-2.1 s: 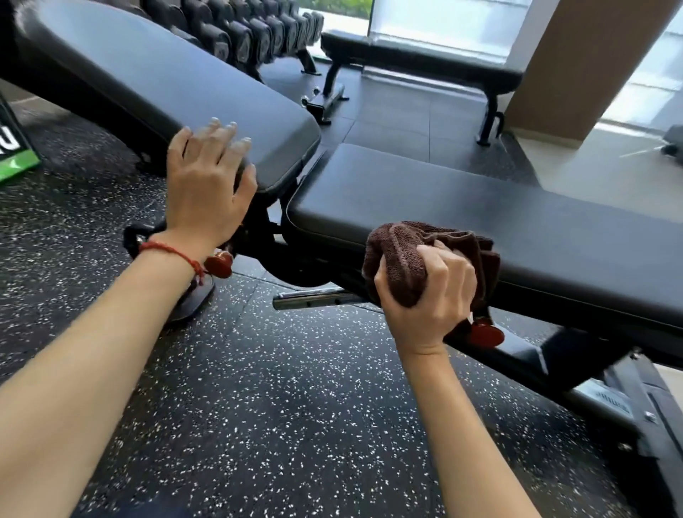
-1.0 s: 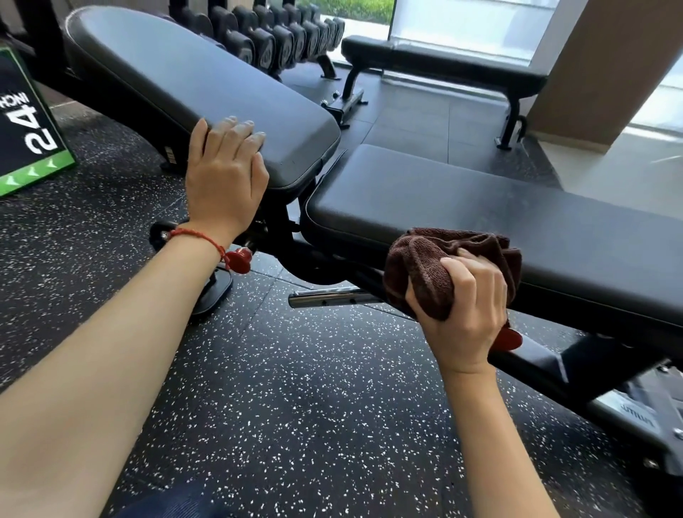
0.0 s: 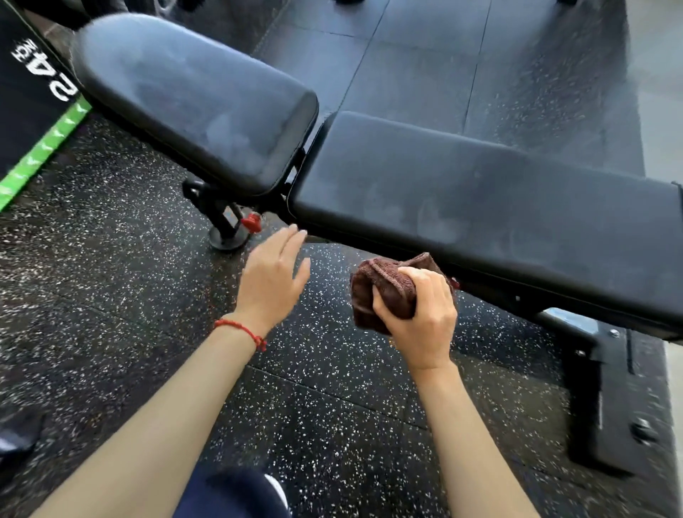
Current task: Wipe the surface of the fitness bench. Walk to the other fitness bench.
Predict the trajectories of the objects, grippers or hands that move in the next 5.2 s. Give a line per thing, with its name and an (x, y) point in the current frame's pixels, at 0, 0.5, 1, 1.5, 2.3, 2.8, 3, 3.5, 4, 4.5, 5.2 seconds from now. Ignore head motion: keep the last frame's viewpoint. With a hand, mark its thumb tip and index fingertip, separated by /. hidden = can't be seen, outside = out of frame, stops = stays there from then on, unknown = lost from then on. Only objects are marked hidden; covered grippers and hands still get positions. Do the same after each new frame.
brown cleaning cloth: (395, 289) (618, 358) outside hidden hidden hidden hidden hidden outside outside outside
left hand: (304, 261)/(299, 231) (443, 320)/(439, 283) outside outside unknown
right hand: (379, 280)/(400, 270) (600, 339)/(618, 326) unknown

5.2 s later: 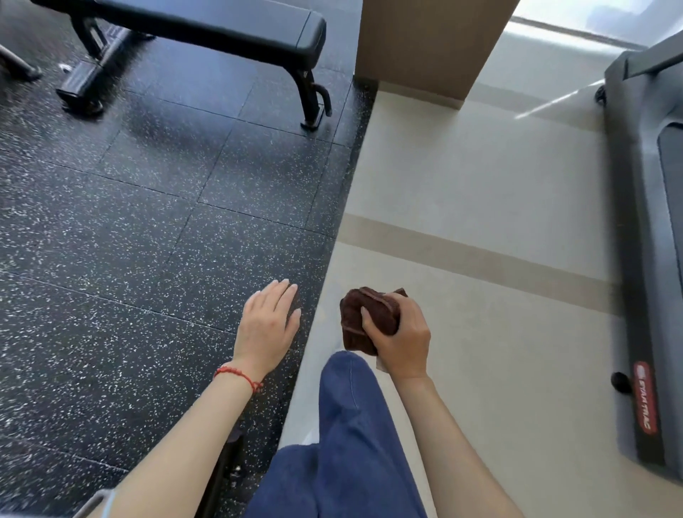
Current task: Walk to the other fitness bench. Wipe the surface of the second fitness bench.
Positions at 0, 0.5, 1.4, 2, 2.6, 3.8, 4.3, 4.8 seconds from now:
brown cleaning cloth: (370, 317) (353, 160) outside outside outside (285, 7) (272, 20) (268, 15)
left hand: (296, 309)/(289, 296) (282, 158)/(273, 159) (220, 4)/(218, 15) outside outside (238, 33)/(232, 30) stops
right hand: (364, 307)/(380, 300) (347, 147)/(360, 149) outside outside outside (283, 0)/(292, 2) (266, 17)/(275, 20) (262, 10)/(271, 12)

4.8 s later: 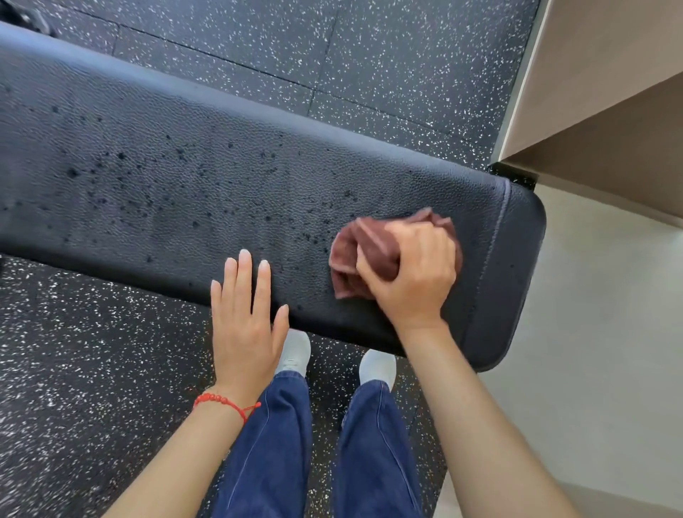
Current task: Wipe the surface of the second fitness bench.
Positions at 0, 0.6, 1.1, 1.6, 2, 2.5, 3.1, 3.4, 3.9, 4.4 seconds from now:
brown cleaning cloth: (384, 252) (333, 252) (298, 250) (297, 156) (275, 223) (242, 230) (206, 190) (167, 270) (105, 113) (99, 225)
left hand: (279, 298)/(259, 261) (274, 302)/(259, 264) (223, 301)/(214, 261) (230, 295)/(217, 259) (218, 297)/(211, 260) (113, 265)/(108, 232) (120, 265)/(110, 229) (116, 266)/(110, 231) (22, 244)/(11, 207) (22, 249)/(16, 213)
right hand: (364, 237)/(392, 224) (303, 247)/(334, 238) (272, 238)/(301, 222) (269, 145)/(304, 138) (243, 218)/(278, 214) (215, 208)/(253, 208) (179, 181)/(216, 178) (127, 274)/(165, 259) (66, 88)/(117, 85) (67, 227)/(105, 212)

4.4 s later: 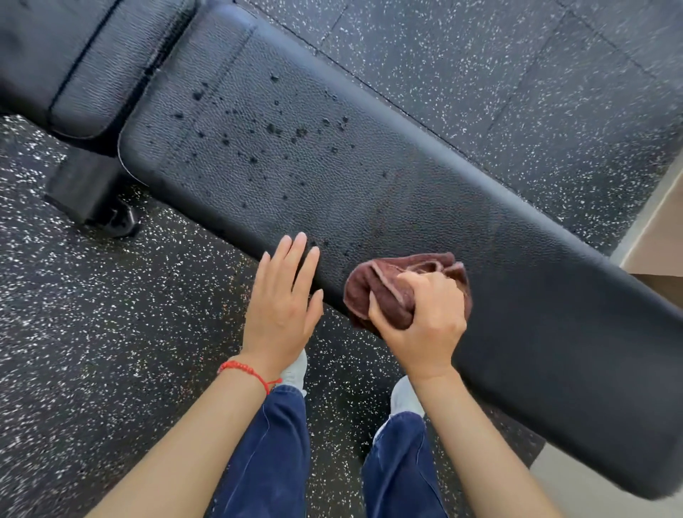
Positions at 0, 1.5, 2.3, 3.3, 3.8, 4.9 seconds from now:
brown cleaning cloth: (401, 288) (380, 265) (195, 109) (290, 106) (212, 34) (42, 17)
left hand: (316, 284)/(310, 247) (320, 296)/(296, 265) (243, 229)/(215, 204) (280, 208)/(253, 185) (273, 215)/(252, 185) (55, 109)/(16, 79)
right hand: (376, 283)/(401, 276) (353, 270)/(370, 248) (161, 109)/(188, 80) (269, 96)/(293, 78) (183, 27)/(214, 7) (5, 20)/outside

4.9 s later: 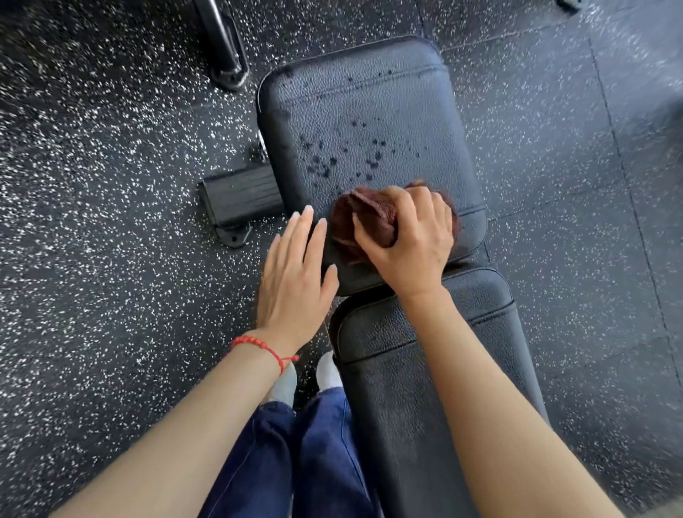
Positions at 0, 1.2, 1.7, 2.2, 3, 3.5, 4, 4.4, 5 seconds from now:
brown cleaning cloth: (384, 221) (399, 143) (322, 166) (350, 125) (315, 68) (423, 69) (339, 152) (418, 186) (340, 217)
left hand: (328, 264)/(318, 221) (325, 241)/(315, 212) (264, 177)/(267, 148) (272, 147)/(276, 108) (274, 141)/(270, 113) (281, 150)/(274, 103) (275, 152)/(277, 104) (309, 155)/(323, 119) (312, 160)/(334, 116)
right hand: (360, 210)/(389, 194) (392, 117)/(423, 115) (292, 140)/(326, 152) (341, 97)/(373, 108) (281, 46)/(316, 48) (418, 42)/(447, 57) (309, 133)/(338, 137) (414, 167)/(443, 176) (328, 188)/(356, 206)

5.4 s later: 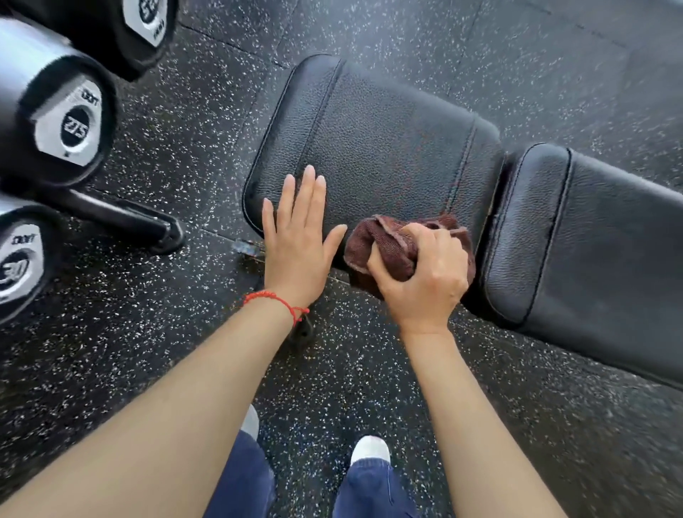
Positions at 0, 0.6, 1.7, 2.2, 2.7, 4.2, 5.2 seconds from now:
brown cleaning cloth: (403, 252) (402, 254) (364, 291) (407, 303) (379, 283) (549, 346) (600, 367)
left hand: (340, 222)/(317, 176) (336, 230)/(321, 182) (329, 234)/(321, 191) (331, 234)/(318, 189) (333, 229)/(320, 186) (480, 266)/(476, 253) (529, 290)/(534, 279)
right hand: (378, 237)/(404, 229) (385, 232)/(415, 226) (335, 281)/(365, 276) (396, 295)/(427, 298) (347, 275)/(368, 281) (538, 339)/(561, 334) (602, 361)/(628, 372)

